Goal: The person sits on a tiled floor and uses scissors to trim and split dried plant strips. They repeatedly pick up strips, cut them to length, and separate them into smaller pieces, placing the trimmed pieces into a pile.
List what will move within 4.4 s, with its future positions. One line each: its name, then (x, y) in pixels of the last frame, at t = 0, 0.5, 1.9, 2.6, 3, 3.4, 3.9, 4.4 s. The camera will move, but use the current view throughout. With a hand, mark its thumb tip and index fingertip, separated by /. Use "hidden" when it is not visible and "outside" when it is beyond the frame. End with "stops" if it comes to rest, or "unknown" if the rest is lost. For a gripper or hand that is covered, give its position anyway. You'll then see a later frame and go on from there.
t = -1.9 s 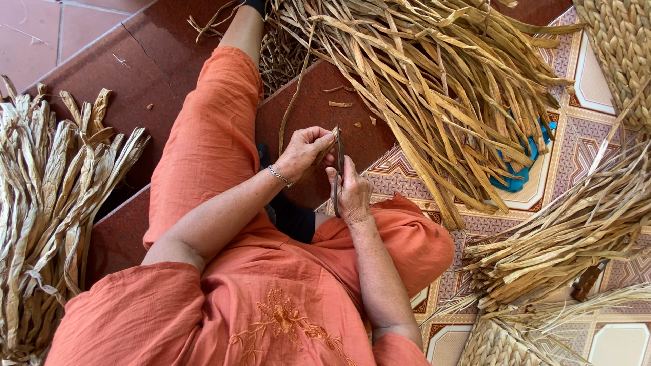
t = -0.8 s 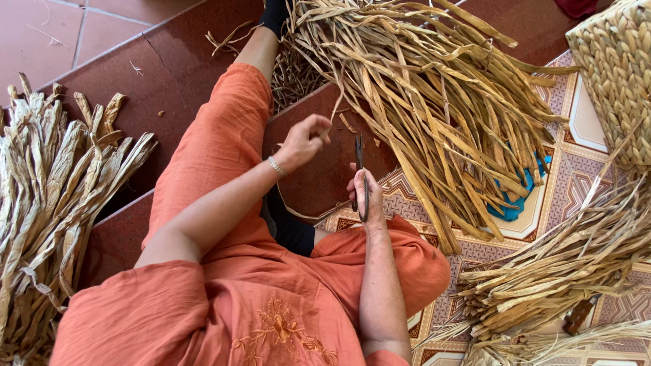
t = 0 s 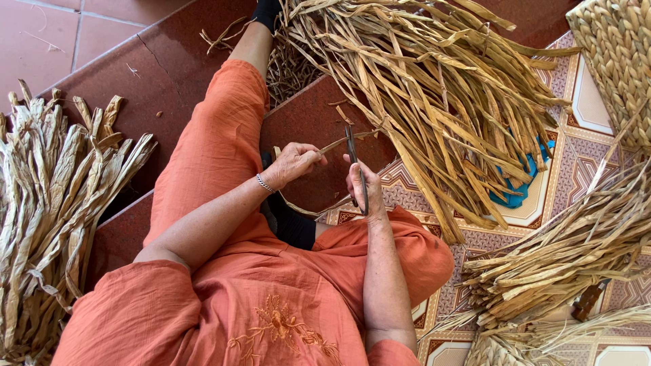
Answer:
dark metal scissors: (356, 171) (379, 165) (334, 188) (330, 190) (358, 171) (353, 168) (376, 176) (402, 168)
thin dried plant strip: (281, 191) (276, 178) (291, 200) stops
long narrow dried plant strip: hidden hidden (312, 151) (303, 168) (299, 198) (298, 202) (305, 185) (318, 184)
left hand: (318, 155)/(324, 164) (257, 85)/(265, 81) (308, 110)/(310, 106) (318, 117)/(325, 118) (330, 141)/(334, 140) (328, 146)/(331, 145) (276, 106)/(273, 94) (313, 153)/(334, 146)
right hand: (354, 165)/(346, 157) (370, 167)/(386, 158) (341, 197)/(338, 181) (321, 206)/(328, 183) (354, 164)/(352, 154) (343, 164)/(347, 158) (369, 166)/(375, 173) (397, 149)/(403, 158)

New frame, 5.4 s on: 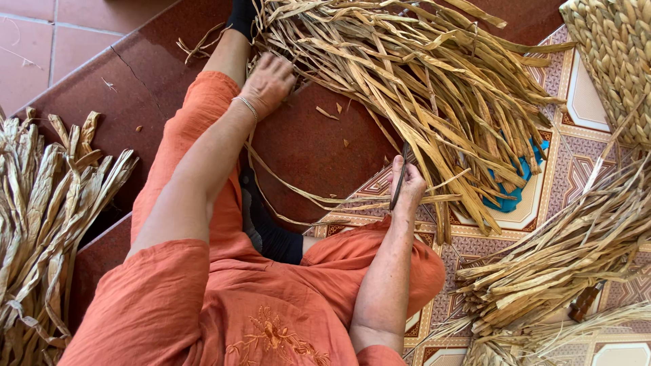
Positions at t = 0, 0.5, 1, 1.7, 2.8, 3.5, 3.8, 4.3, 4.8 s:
dark metal scissors: (402, 173) (403, 174) (394, 173) (409, 167) (377, 177) (330, 219) (356, 182) (357, 159) (335, 175)
wide golden dried plant strip: hidden hidden hidden (378, 133) (357, 148) (298, 183) (266, 207) (262, 217) (253, 217)
left hand: (280, 88)/(299, 76) (332, 136)/(356, 127) (298, 80)/(309, 77) (300, 89)/(296, 87) (356, 175)/(352, 171) (331, 104)/(339, 106) (313, 146)/(325, 144) (320, 150)/(330, 154) (298, 131)/(304, 129)
right hand: (398, 157)/(392, 167) (399, 161)/(393, 169) (379, 170)/(396, 162) (401, 174)/(413, 160) (360, 184)/(370, 166) (320, 236)/(317, 216) (348, 185)/(344, 169) (348, 149)/(356, 148) (341, 180)/(321, 167)

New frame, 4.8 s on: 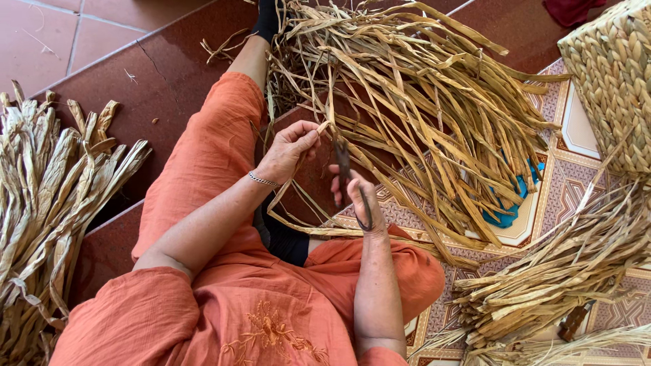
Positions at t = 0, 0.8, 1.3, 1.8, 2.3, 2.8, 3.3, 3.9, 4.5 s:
dark metal scissors: (347, 177) (351, 179) (366, 190) (383, 180) (383, 183) (385, 188) (355, 173) (332, 179) (343, 176)
tan dried plant strip: hidden hidden hidden hidden (324, 96) (317, 131) (333, 168) (325, 162) (316, 164)
left hand: (314, 133)/(320, 132) (301, 133)/(304, 129) (297, 143)/(309, 138) (296, 133)/(302, 129) (322, 106)/(318, 116) (318, 135)/(319, 120) (332, 190)/(334, 194) (324, 147)/(330, 146) (320, 160)/(323, 161)
right hand: (354, 181)/(333, 169) (344, 179)/(340, 167) (351, 192)/(362, 181) (369, 177)/(384, 170) (371, 179)/(386, 172) (376, 189)/(381, 175) (344, 174)/(353, 160) (321, 183)/(328, 166) (334, 172)/(336, 163)

